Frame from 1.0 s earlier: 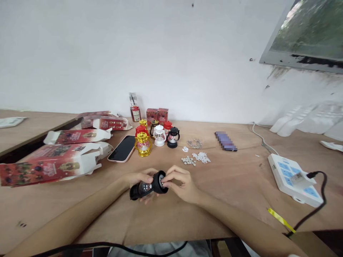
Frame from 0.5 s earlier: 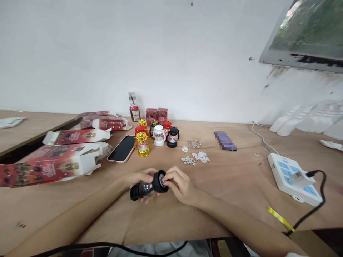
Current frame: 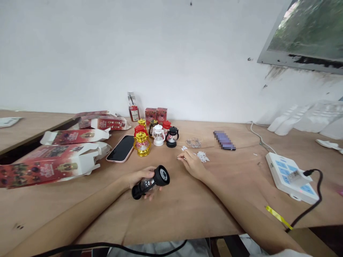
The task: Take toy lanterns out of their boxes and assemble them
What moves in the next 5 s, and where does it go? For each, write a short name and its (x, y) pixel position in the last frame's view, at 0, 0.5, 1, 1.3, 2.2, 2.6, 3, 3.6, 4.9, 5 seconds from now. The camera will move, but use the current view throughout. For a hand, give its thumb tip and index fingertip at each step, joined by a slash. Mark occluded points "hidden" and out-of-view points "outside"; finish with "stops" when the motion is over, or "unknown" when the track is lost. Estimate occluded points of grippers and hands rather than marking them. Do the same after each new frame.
black toy lantern: (151, 183) (161, 171) (167, 161) (161, 154) (156, 151) (161, 150) (166, 146) (158, 141) stops
red lantern box: (161, 115) (161, 115) (161, 115) (161, 115) (161, 115) (161, 115) (161, 115) (160, 115) (170, 159) (170, 160)
left hand: (156, 175)/(163, 178) (167, 158)/(171, 170) (170, 151)/(174, 158) (159, 149)/(166, 155) (156, 151)/(162, 153) (156, 150)/(165, 154) (159, 154)/(163, 157) (165, 158)/(168, 149) (160, 167)/(164, 155) (161, 167)/(165, 155)
right hand: (179, 158)/(178, 160) (182, 156)/(182, 157) (183, 158)/(179, 157) (179, 161)/(176, 157) (178, 162)/(175, 156) (177, 162)/(174, 153) (171, 162)/(167, 153) (170, 117)/(165, 110) (187, 158)/(183, 159) (187, 159)/(183, 160)

